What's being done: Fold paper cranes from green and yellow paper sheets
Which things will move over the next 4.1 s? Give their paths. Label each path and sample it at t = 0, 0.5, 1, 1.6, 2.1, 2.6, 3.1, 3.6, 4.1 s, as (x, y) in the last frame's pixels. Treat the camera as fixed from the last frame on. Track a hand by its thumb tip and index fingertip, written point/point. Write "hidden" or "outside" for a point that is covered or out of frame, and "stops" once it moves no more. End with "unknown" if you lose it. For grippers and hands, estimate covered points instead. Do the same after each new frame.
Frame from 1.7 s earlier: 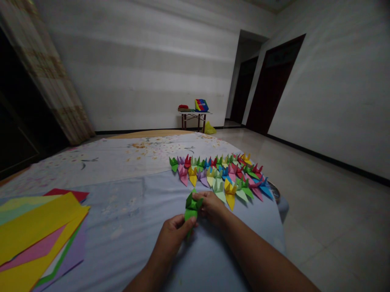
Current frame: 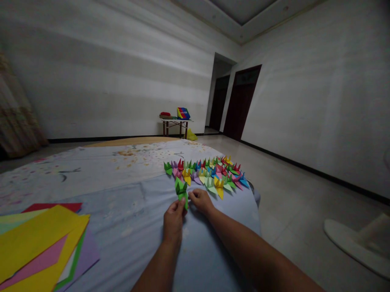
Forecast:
green paper crane: (182, 191) (181, 193) (180, 192) (192, 152) (192, 161) stops
right hand: (189, 193)/(189, 201) (191, 190)/(188, 192) (186, 192)/(184, 192) (195, 151)/(193, 151) (192, 154)/(193, 153) (185, 156)/(181, 155) (181, 192)/(176, 192) (182, 202)/(179, 202) (182, 205)/(180, 205)

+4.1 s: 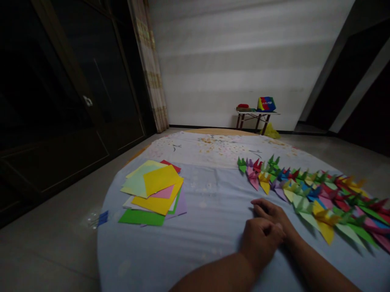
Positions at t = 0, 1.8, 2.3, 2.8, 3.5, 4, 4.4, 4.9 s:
yellow paper sheet: (161, 179) hidden (224, 191) (238, 208) (241, 215) (238, 217) (234, 215) (238, 217)
right hand: (255, 208)/(252, 206) (255, 202)/(248, 198) (274, 201)/(263, 191) (280, 222)/(268, 208) (272, 213)/(265, 199) (273, 213)/(266, 198) stops

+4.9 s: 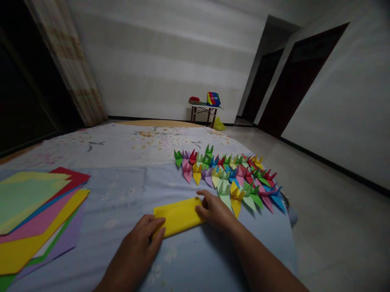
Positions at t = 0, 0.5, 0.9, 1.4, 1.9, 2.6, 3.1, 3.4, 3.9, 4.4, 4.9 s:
left hand: (164, 229)/(168, 222) (164, 229)/(165, 219) (164, 231)/(165, 217) (163, 227)/(165, 216) (163, 231)/(165, 217) (164, 230)/(166, 219) (164, 230)/(165, 216) (164, 231)/(166, 216) (170, 269)/(165, 237) (188, 252)/(180, 227) (187, 255)/(180, 232)
right hand: (198, 207)/(196, 193) (197, 204)/(195, 192) (196, 204)/(195, 192) (197, 204)/(195, 191) (196, 204)/(196, 191) (162, 261)/(163, 228) (201, 231)/(199, 215) (178, 225)/(176, 223) (180, 224)/(177, 223) (180, 225)/(178, 224) (191, 231)/(184, 221)

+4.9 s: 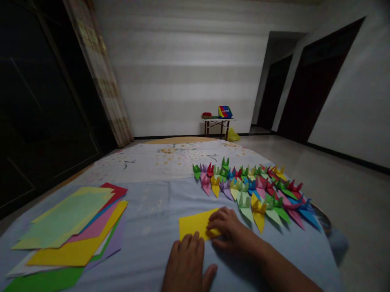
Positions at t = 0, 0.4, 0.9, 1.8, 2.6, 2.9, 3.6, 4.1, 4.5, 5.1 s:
yellow paper sheet: (199, 225) (199, 220) (209, 224) (202, 224) (199, 224) (199, 224) (200, 224) stops
left hand: (212, 263)/(204, 241) (202, 243)/(204, 242) (192, 230)/(197, 222) (196, 234)/(194, 225) (197, 251)/(197, 233) (197, 250)/(197, 233) (197, 240)/(195, 239) stops
right hand: (214, 240)/(207, 230) (208, 233)/(209, 236) (224, 219)/(213, 207) (212, 227)/(212, 227) (207, 222)/(205, 215) (207, 222)/(205, 214) (208, 223)/(207, 209) (205, 233)/(208, 208) (219, 225)/(218, 207) (219, 224)/(214, 211)

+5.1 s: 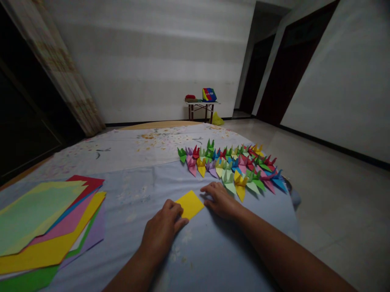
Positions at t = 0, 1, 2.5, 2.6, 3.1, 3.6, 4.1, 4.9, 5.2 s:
left hand: (184, 219)/(183, 216) (185, 211)/(170, 191) (187, 224)/(193, 217) (187, 224)/(194, 218) (185, 225)/(194, 209) (183, 231)/(195, 215) (183, 232)/(196, 216) (187, 222)/(196, 216) (190, 215)/(196, 212)
right hand: (205, 202)/(200, 191) (192, 209)/(190, 189) (207, 209)/(204, 210) (206, 208)/(202, 209) (197, 201)/(195, 201) (198, 202)/(195, 199) stops

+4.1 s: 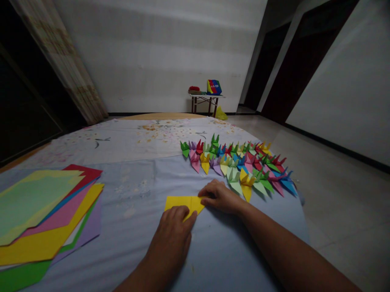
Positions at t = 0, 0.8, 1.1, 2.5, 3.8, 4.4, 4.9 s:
yellow paper sheet: (187, 204) (188, 202) (191, 203) (191, 202) (188, 204) (183, 190) (197, 210)
left hand: (185, 231)/(199, 215) (190, 222)/(199, 215) (193, 214)/(199, 211) (195, 220)/(203, 213) (197, 224)/(193, 219) (182, 197)/(181, 198) (187, 209)/(181, 225)
right hand: (202, 201)/(199, 197) (202, 201)/(199, 197) (202, 202)/(199, 195) (207, 195)/(204, 183) (201, 200)/(202, 197) (202, 188)/(199, 174) (200, 196)/(196, 190)

